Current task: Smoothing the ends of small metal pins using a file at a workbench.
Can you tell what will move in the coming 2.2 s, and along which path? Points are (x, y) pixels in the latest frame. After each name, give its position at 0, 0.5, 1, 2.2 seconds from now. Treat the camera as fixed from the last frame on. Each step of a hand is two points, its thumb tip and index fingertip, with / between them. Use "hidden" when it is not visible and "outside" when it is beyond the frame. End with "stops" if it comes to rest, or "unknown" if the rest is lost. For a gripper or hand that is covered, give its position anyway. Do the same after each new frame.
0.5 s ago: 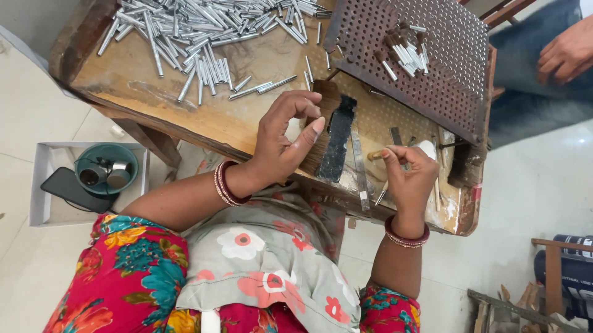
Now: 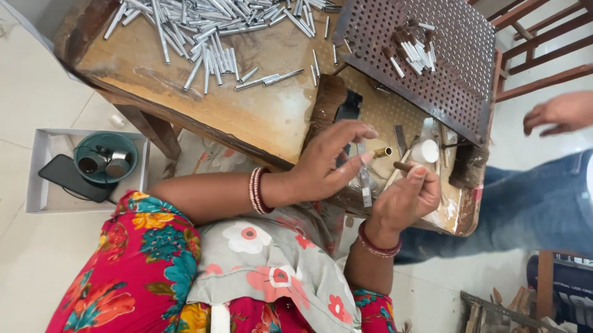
small tuft of brown bristles: (404, 166) (377, 181) (378, 177) (393, 175)
left hand: (368, 156)/(373, 134) (376, 171)/(369, 171) (367, 172)/(359, 160) (283, 46)/(291, 32)
right hand: (420, 168)/(412, 170) (393, 186)/(392, 172) (396, 188)/(395, 183) (399, 181)/(399, 177)

